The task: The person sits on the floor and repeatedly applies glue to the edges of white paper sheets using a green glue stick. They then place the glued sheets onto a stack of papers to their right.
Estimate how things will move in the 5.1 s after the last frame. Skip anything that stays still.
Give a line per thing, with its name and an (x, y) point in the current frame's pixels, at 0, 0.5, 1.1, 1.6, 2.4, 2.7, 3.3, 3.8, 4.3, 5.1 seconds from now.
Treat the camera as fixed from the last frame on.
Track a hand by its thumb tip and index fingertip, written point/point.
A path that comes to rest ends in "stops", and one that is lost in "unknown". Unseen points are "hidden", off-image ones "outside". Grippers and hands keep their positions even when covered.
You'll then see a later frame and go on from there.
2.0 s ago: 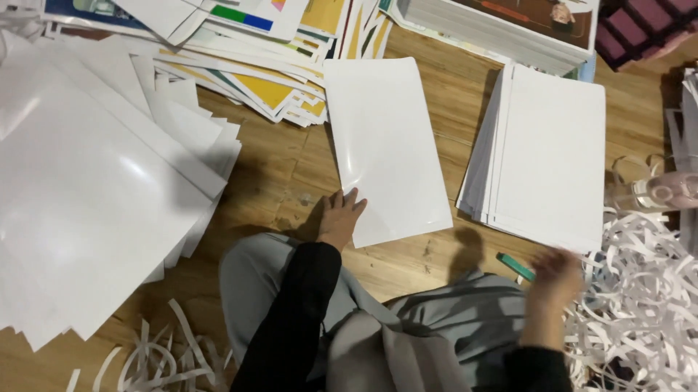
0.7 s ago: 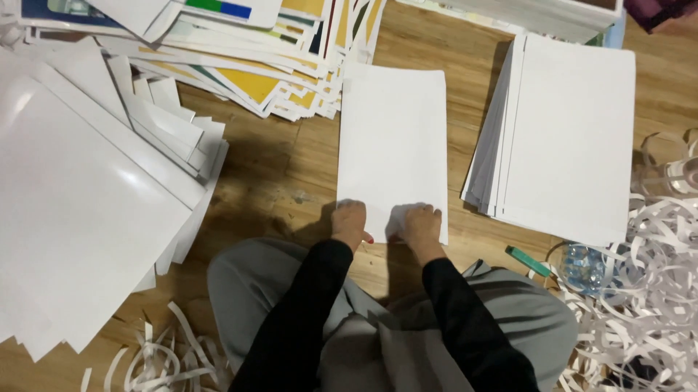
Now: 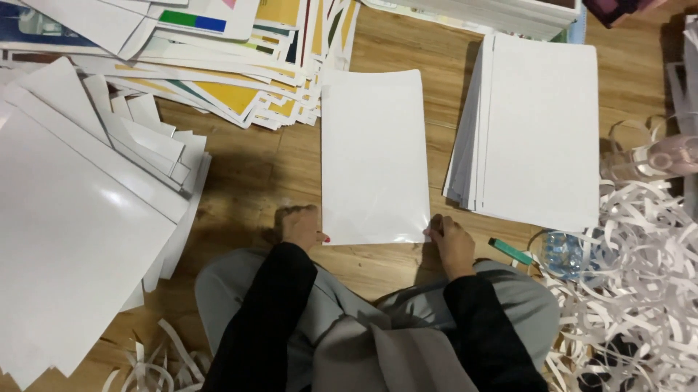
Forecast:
glossy white paper envelope: (375, 157) (383, 162) (382, 162) (382, 155) (381, 147) (75, 65) (67, 208) (50, 221) stops
glossy white paper envelope: (98, 22) (98, 22) (98, 22) (98, 22) (98, 22) (98, 22) (98, 22) outside outside (353, 157)
green glue stick: (510, 252) (485, 231) (481, 237) (350, 257) (428, 261) (455, 263) stops
left hand: (326, 239)/(312, 225) (347, 245)/(349, 197) (346, 248)/(350, 202) (347, 223)/(348, 199) (351, 199)/(350, 192) (43, 223)/outside outside (76, 14)/(70, 27) outside (324, 244)/(331, 208)
right hand: (432, 236)/(442, 232) (482, 240)/(486, 233) (478, 241)/(485, 233) (360, 268)/(348, 251) (439, 243)/(454, 230) (402, 229)/(405, 204) (332, 184)/(338, 164) (335, 182)/(340, 163) (343, 184)/(348, 164) (330, 266)/(332, 259)

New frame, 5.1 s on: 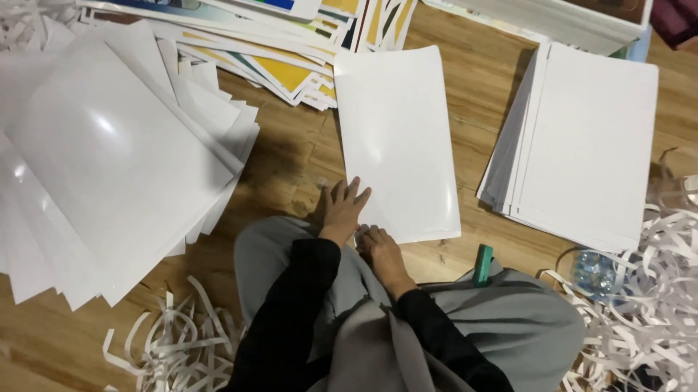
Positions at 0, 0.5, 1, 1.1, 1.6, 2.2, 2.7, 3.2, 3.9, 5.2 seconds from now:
glossy white paper envelope: (397, 145) (396, 147) (398, 148) (399, 148) (397, 151) (395, 148) (402, 151) (399, 148) (406, 153) (410, 155)
green glue stick: (482, 265) (482, 265) (482, 265) (482, 265) (482, 265) (482, 265) (482, 265) (482, 265) (487, 254) (475, 237)
left hand: (357, 224)/(369, 191) (353, 221)/(370, 190) (353, 217)/(372, 189) (354, 218)/(372, 190) (358, 230)/(370, 187) (393, 256)/(396, 217) (390, 243)/(387, 233) (377, 235)/(370, 208) (361, 237)/(365, 198) (364, 232)/(365, 186)
right hand: (360, 247)/(362, 240) (360, 246)/(359, 241) (360, 247)/(358, 240) (359, 248)/(357, 241) (666, 312)/(663, 300) (453, 220)/(456, 223) (413, 246)/(419, 227) (425, 230)/(443, 215) (473, 253)/(499, 247) (471, 247)/(477, 227)

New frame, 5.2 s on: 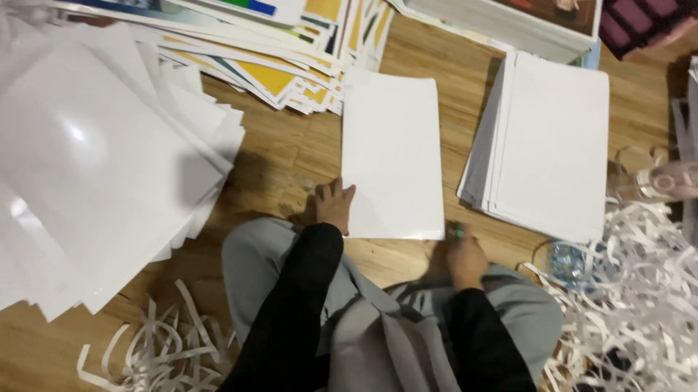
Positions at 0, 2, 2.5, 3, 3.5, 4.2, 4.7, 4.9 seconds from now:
glossy white paper envelope: (393, 156) (123, 154) stops
glossy white paper envelope: hidden hidden (364, 107) (369, 155) stops
green glue stick: (457, 233) (480, 239) stops
right hand: (454, 243)/(458, 223) (360, 141)/(368, 123) (451, 174)/(435, 170) (390, 250)/(391, 245) (360, 259)/(354, 253) (362, 256)/(353, 251) (363, 259)/(361, 257) (364, 257)/(360, 255)

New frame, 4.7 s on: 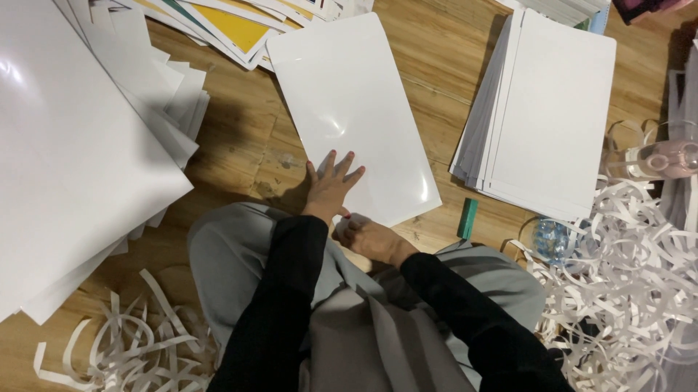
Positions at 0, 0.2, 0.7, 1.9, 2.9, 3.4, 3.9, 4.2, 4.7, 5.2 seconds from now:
glossy white paper envelope: (353, 124) (352, 124) (352, 124) (359, 121) (384, 129) stops
green glue stick: (467, 218) (467, 218) (467, 218) (467, 218) (467, 218) (467, 218) (467, 218) (470, 214) (343, 212) (408, 220)
left hand: (345, 214)/(363, 169) (345, 214)/(362, 170) (344, 214)/(362, 169) (352, 219)/(362, 182) (363, 221)/(366, 220) (357, 212)/(351, 191) (330, 219)/(336, 184) (334, 220)/(344, 165) (327, 216)/(342, 163) (342, 210)/(333, 157)
right hand: (347, 241)/(344, 239) (347, 239)/(343, 237) (345, 241)/(339, 238) (429, 195)/(440, 196) (390, 229)/(391, 213) (394, 211)/(407, 190) (433, 217)/(442, 199) (465, 218)/(486, 215) (350, 228)/(343, 211) (448, 213)/(466, 206)

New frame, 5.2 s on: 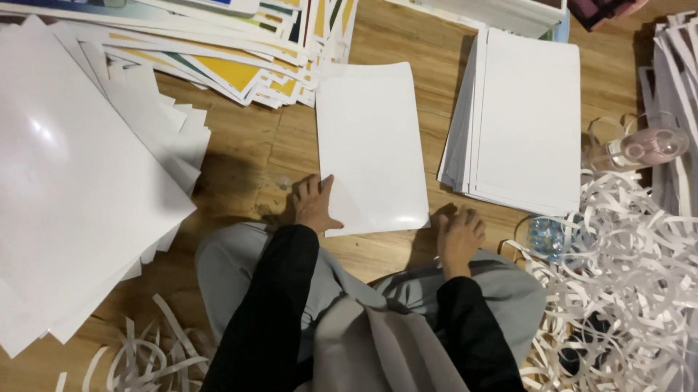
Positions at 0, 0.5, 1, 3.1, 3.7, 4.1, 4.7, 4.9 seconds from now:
glossy white paper envelope: (371, 148) (371, 175) outside (49, 178) stops
glossy white paper envelope: hidden hidden hidden outside (369, 119) (413, 115) (351, 103) (348, 139)
green glue stick: (405, 230) (466, 233) stops
left hand: (340, 225)/(328, 177) (335, 207)/(338, 190) outside outside (292, 56)/(243, 2) (364, 43)/outside (401, 175)/(423, 136) (351, 222)/(358, 185)
right hand: (442, 220)/(459, 212) (432, 217)/(428, 221) (404, 197)/(407, 193) (414, 157)/(399, 148) (417, 225)/(432, 213) (474, 200)/(543, 191) (397, 211)/(392, 213) (376, 230)/(380, 238)

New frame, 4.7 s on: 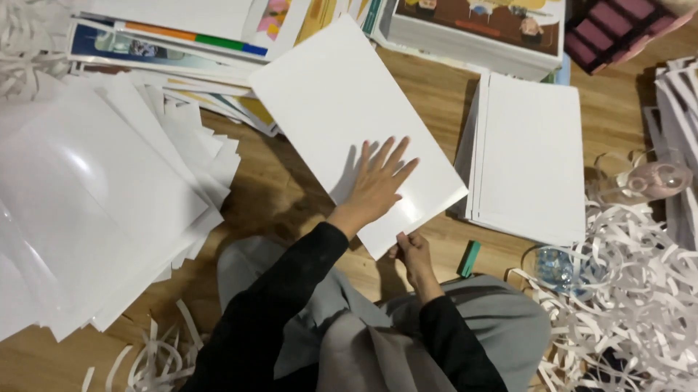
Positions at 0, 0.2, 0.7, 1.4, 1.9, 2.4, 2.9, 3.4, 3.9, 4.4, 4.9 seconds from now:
glossy white paper envelope: (358, 136) (356, 168) (354, 164) (354, 164) (354, 164) (352, 165) (358, 167) (367, 176) (367, 171) (361, 167) (367, 172)
left hand: (398, 198)/(417, 164) (356, 243)/(364, 208) (346, 240)/(359, 216) (346, 244)/(360, 216) (343, 239)/(360, 214) (341, 248)/(359, 211) (348, 248)/(362, 222) (374, 265)/(370, 250) (375, 259)/(370, 250) (352, 257)/(344, 233) (343, 260)/(341, 227)
right hand: (400, 234)/(395, 236) (381, 252)/(385, 261) (352, 265)/(348, 258) (354, 266)/(353, 264) (349, 264)/(344, 258) (671, 349)/(655, 343) (419, 229)/(436, 228) (428, 239)/(438, 232) (397, 252)/(394, 244) (415, 242)/(428, 224) (442, 235)/(449, 223)

